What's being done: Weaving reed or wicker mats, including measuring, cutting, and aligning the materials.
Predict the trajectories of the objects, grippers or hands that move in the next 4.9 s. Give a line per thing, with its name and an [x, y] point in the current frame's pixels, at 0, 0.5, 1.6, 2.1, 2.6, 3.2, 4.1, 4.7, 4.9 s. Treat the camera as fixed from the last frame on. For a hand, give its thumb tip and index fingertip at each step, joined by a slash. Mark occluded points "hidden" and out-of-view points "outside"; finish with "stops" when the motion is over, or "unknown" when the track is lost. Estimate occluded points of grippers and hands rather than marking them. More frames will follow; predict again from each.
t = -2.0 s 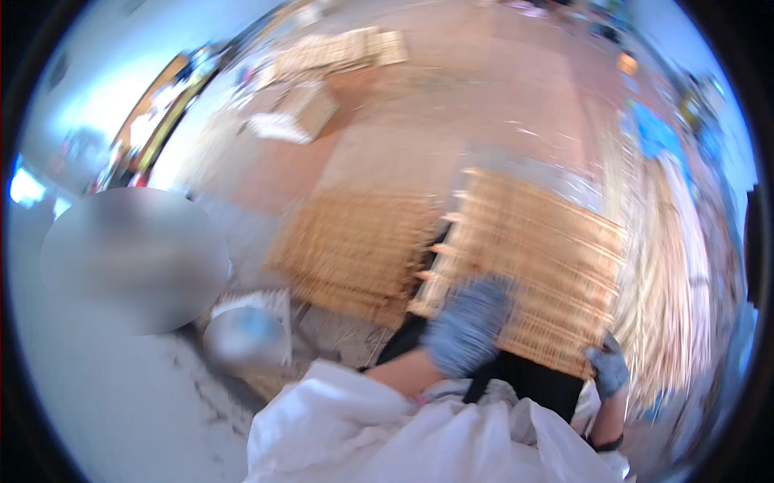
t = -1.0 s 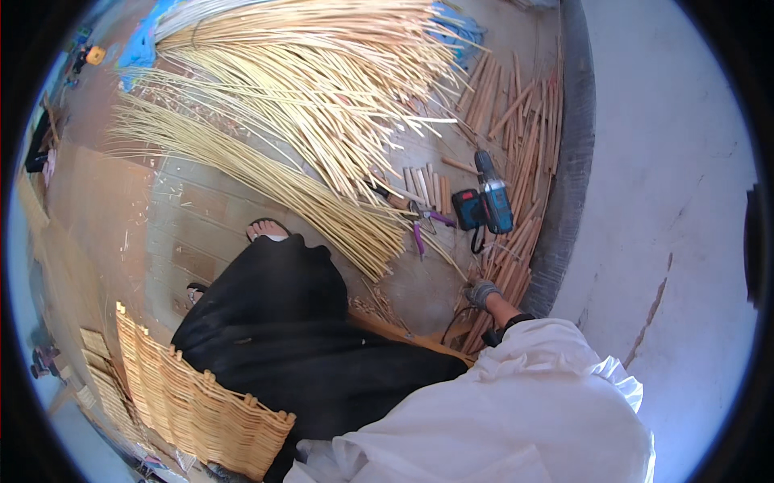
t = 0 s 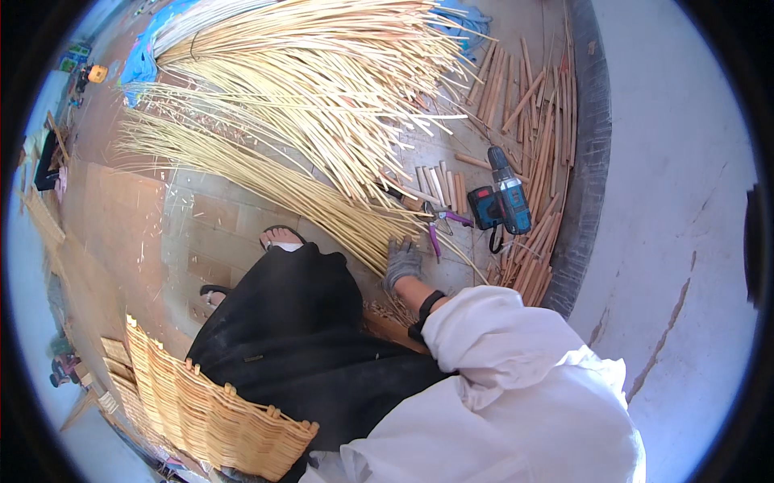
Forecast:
woven wicker panel: hidden hidden hidden [207, 366] [109, 294] [157, 256] [201, 350] [207, 283] [203, 301]
right hand: [387, 267]/[393, 234] [418, 205]/[419, 200] [455, 259]/[457, 253] [292, 314]/[292, 270] [189, 247]/[137, 261] [184, 175]/[179, 164] [200, 342]/[195, 312] [228, 212]/[223, 191] [253, 232]/[216, 235]

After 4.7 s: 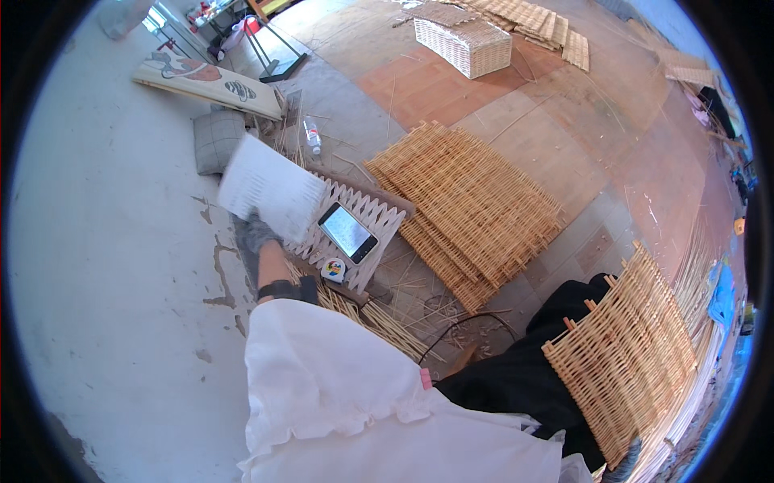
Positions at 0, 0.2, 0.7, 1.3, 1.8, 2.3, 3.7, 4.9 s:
woven wicker panel: [624, 355] [625, 353] [627, 353] [632, 348] [632, 343] [611, 350] [601, 335] [606, 341]
white sheet of paper with notes: [271, 190] [248, 177] [331, 199] [368, 216] stops
blue and white tape measure: [334, 269] [334, 269] [334, 269] [334, 269] [334, 269] [355, 266] [612, 411] [611, 447]
folding stool with woven strap seat: [345, 233] [345, 233] [345, 233] [350, 232] [366, 234] [368, 243] stops
left hand: [255, 209]/[247, 213] [223, 191]/[213, 187] [305, 184]/[294, 165] [369, 280]/[342, 278] [367, 284]/[323, 270] [385, 270]/[361, 249] [607, 409]/[605, 396] [559, 332]/[561, 305]
right hand: [631, 446]/[636, 435] [619, 452]/[634, 436] [626, 446]/[639, 430] [629, 441]/[640, 427] [637, 433]/[639, 422] [634, 433]/[640, 423] [612, 431]/[629, 400] [620, 432]/[617, 434]

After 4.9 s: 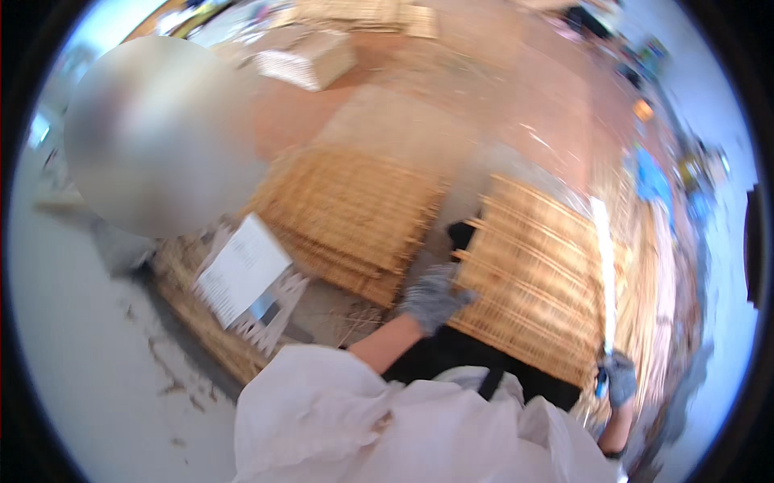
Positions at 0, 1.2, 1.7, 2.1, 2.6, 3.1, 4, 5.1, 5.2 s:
woven wicker panel: [538, 280] [526, 280] [534, 283] [539, 281] [558, 286] [544, 287] [554, 294] stops
blue and white tape measure: [603, 379] [593, 389] [578, 399] [575, 406] [640, 363] [637, 307] [628, 325] [635, 321] [635, 320]
left hand: [473, 296]/[464, 268] [417, 306]/[404, 285] [427, 298]/[412, 275] [438, 308]/[419, 278] [466, 259]/[455, 232] [506, 211]/[484, 185] [511, 215]/[486, 189] [505, 212]/[479, 185] [505, 212]/[478, 185]
right hand: [607, 359]/[605, 361] [583, 386]/[584, 385] [575, 391]/[574, 380] [568, 396]/[572, 388] [622, 360]/[623, 357] [622, 286]/[624, 283] [616, 299]/[613, 300] [626, 302]/[626, 300] [626, 303]/[626, 300]

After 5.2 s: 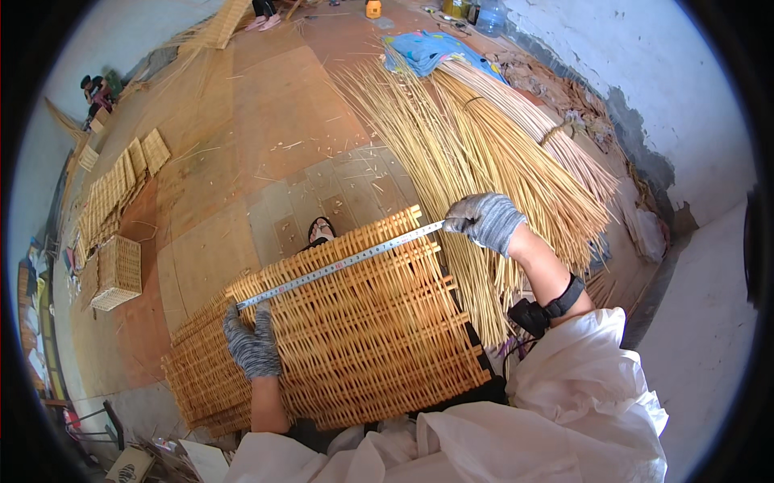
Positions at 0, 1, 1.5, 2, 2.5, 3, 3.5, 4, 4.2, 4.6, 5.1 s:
blue and white tape measure: [476, 232] [476, 229] [476, 227] [477, 229] [482, 236] [506, 326] [516, 340] [501, 365] [536, 316] [608, 262] [647, 326]
left hand: [262, 304]/[232, 304] [263, 303]/[233, 303] [262, 302]/[234, 302] [263, 302]/[235, 301] [258, 303]/[235, 302] [269, 416]/[267, 411] [279, 414]/[280, 415] [287, 406]/[280, 394] [294, 400]/[284, 388] [289, 397]/[280, 385] [285, 403]/[272, 391]
right hand: [451, 225]/[450, 221] [454, 224]/[450, 219] [456, 223]/[449, 217] [458, 223]/[452, 219] [454, 226]/[450, 222] [486, 339]/[486, 330] [499, 352]/[498, 347] [473, 346]/[472, 345] [530, 290]/[522, 289] [600, 253]/[597, 245] [644, 301]/[641, 305]

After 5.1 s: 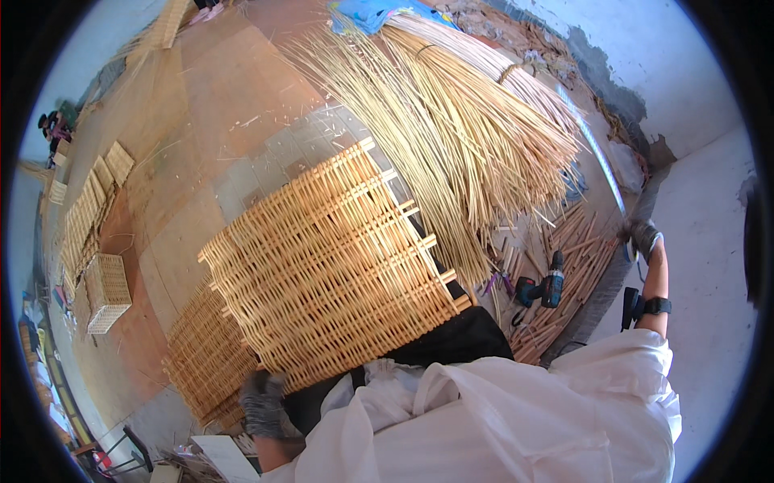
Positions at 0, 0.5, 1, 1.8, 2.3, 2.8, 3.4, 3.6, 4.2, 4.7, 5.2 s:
woven wicker panel: [333, 268] [317, 284] [332, 267] [322, 286] [323, 275] [330, 275] [327, 272] [327, 271] [341, 264] [324, 255] [324, 259]
blue and white tape measure: [634, 248] [474, 164] [445, 163] [444, 166] [523, 269] [505, 280] [503, 282] [494, 279] [490, 288] [451, 266] [460, 271]
left hand: [274, 377]/[261, 368] [242, 276]/[199, 282] [234, 270]/[214, 278] [252, 268]/[225, 278] [244, 376]/[249, 374] [269, 388]/[266, 382] [266, 383]/[268, 389] [268, 384]/[267, 392] [391, 288]/[395, 255] [395, 234]/[400, 221] [400, 235]/[402, 224]
right hand: [626, 222]/[623, 226] [431, 167]/[438, 169] [408, 169]/[415, 163] [414, 166]/[416, 162] [473, 271]/[473, 260] [470, 287]/[473, 277] [471, 286]/[473, 274] [469, 280]/[471, 270] [461, 267]/[452, 265] [414, 242]/[418, 236] [422, 250]/[425, 247]

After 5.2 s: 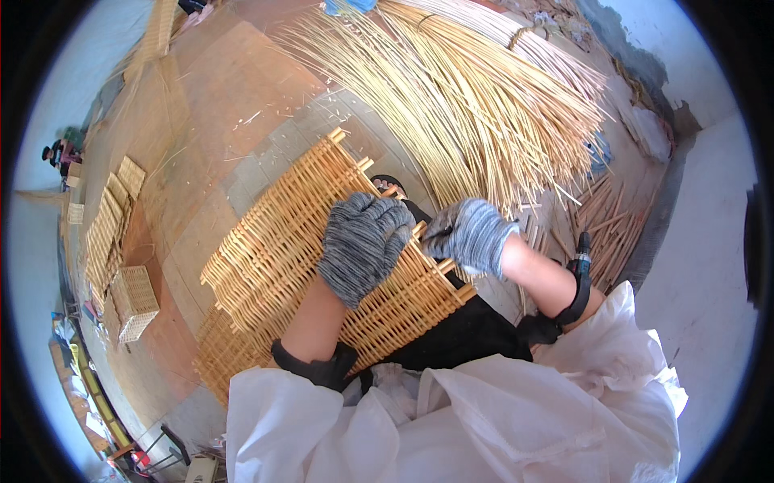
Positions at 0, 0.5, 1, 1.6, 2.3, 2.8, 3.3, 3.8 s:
blue and white tape measure: [469, 266] [458, 240] [444, 241] [478, 249] [552, 258] [593, 263] [593, 196] [504, 124]
single long reed strand: hidden hidden hidden hidden [471, 227] [601, 187] [516, 226] outside
left hand: [401, 230]/[404, 217] [398, 223]/[399, 208] [396, 217]/[396, 199] [407, 242]/[416, 226] [401, 300]/[405, 268] [528, 276]/[532, 246] [443, 322]/[450, 295] outside
right hand: [425, 245]/[431, 240] [416, 230]/[411, 223] [410, 221]/[405, 215] [447, 222]/[443, 213] [467, 245]/[466, 237] [588, 223]/[581, 222] [602, 154]/[587, 134] [497, 107]/[488, 109]

